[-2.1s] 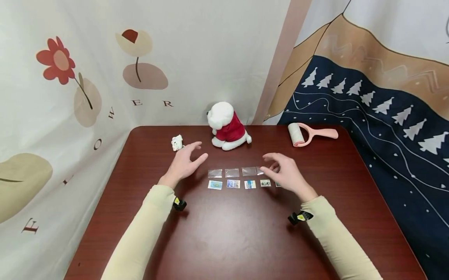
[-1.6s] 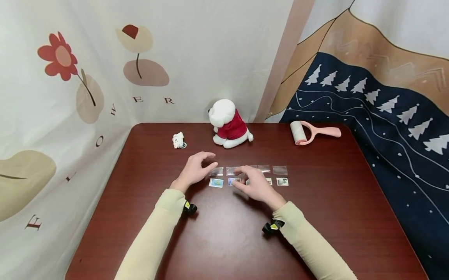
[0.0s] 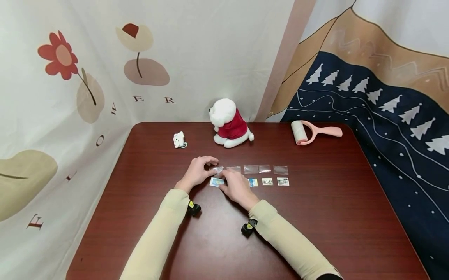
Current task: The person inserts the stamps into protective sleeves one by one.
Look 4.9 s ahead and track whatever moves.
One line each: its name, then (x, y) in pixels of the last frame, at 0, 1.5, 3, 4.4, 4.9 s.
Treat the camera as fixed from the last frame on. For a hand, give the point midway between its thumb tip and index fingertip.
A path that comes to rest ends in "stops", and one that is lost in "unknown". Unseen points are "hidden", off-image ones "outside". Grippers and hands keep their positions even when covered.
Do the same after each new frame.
blue-green postage stamp: (217, 182) (221, 180) (234, 172) stops
right hand: (213, 183) (218, 181) (231, 171) stops

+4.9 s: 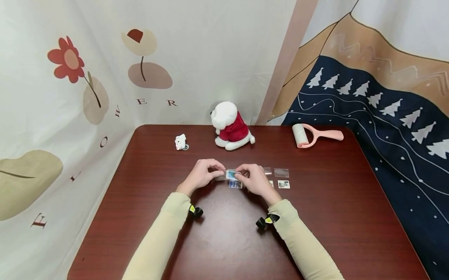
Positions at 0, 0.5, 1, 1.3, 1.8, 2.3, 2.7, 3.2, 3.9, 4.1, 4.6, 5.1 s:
blue-green postage stamp: (232, 175) (232, 175) (232, 174) (233, 174) (231, 173) (230, 172) (230, 171) (229, 172) (228, 176) (225, 176) (221, 175) (219, 176)

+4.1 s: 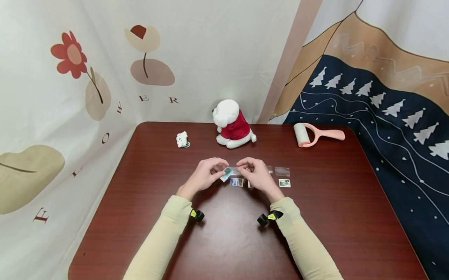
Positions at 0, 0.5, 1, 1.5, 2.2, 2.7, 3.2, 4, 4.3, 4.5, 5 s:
blue-purple postage stamp: (236, 182) (236, 182) (236, 182) (236, 182) (236, 182) (236, 182) (236, 182) (239, 183) (241, 179) (242, 176) (244, 174)
left hand: (221, 170) (216, 170) (212, 173) (212, 173) (225, 165) (230, 167) (232, 170) (231, 171) (231, 171) (230, 171) (229, 167)
right hand: (232, 168) (234, 169) (235, 172) (235, 173) (232, 182) (232, 183) (232, 184) (235, 184) (237, 179) (238, 175) (240, 173)

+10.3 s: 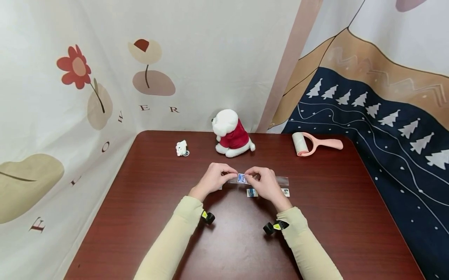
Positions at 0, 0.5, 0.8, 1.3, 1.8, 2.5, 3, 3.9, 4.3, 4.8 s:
blue-purple postage stamp: (243, 178) (244, 178) (243, 178) (243, 177) (242, 175) (239, 176) (239, 177) (240, 178) (239, 180) (234, 179)

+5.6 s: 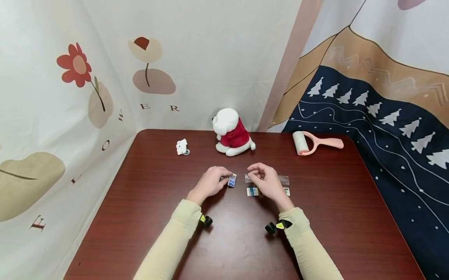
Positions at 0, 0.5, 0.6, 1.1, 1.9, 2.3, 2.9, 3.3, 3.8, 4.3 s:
left hand: (225, 177) (226, 181) (226, 181) (228, 182) (226, 180) (227, 178) (238, 176) (243, 175) stops
right hand: (243, 172) (243, 172) (243, 172) (245, 172) (248, 176) (251, 179) (249, 187) (247, 190) stops

